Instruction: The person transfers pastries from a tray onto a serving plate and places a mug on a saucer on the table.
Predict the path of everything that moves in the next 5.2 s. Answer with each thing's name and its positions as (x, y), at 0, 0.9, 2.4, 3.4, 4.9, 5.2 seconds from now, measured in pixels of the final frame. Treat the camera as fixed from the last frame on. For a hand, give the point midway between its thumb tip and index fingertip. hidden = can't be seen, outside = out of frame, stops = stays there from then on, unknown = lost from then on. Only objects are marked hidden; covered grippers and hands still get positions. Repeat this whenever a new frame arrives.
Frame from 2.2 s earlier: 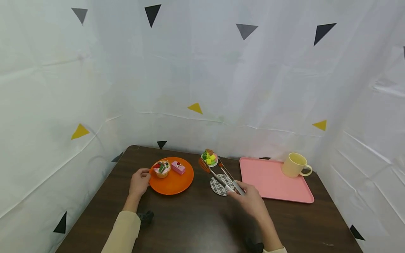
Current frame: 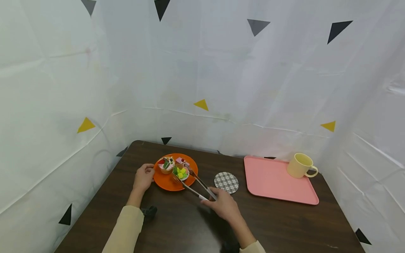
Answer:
metal tongs with white handles: (201, 189) (201, 190) (223, 194) (281, 204) (300, 217) (300, 217)
right hand: (205, 193) (207, 194) (228, 197) (282, 209) (300, 222) (300, 223)

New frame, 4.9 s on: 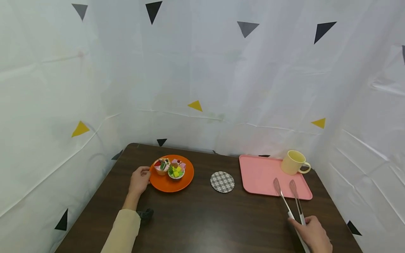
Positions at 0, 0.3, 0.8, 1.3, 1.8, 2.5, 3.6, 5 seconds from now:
left hand: (155, 168) (154, 167) (154, 168) (153, 167) (156, 160) (204, 166) (214, 174) (216, 173)
right hand: (294, 218) (294, 219) (295, 216) (300, 211) (314, 200) (313, 177) (314, 161) (304, 164)

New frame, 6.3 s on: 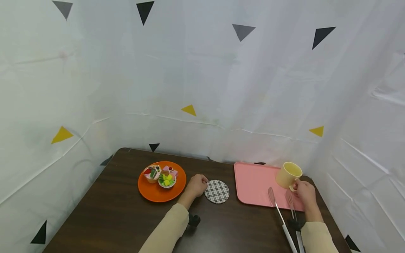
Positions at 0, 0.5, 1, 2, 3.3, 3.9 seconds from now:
pale yellow mug: (289, 175) (288, 174) (286, 172) (274, 167) (243, 174) (228, 178)
right hand: (294, 179) (293, 178) (293, 175) (281, 172) (254, 178) (239, 182)

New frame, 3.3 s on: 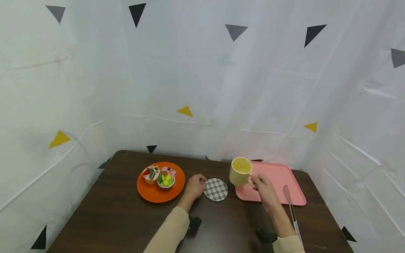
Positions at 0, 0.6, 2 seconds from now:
pale yellow mug: (240, 171) (226, 176) (218, 181)
right hand: (251, 175) (237, 179) (228, 183)

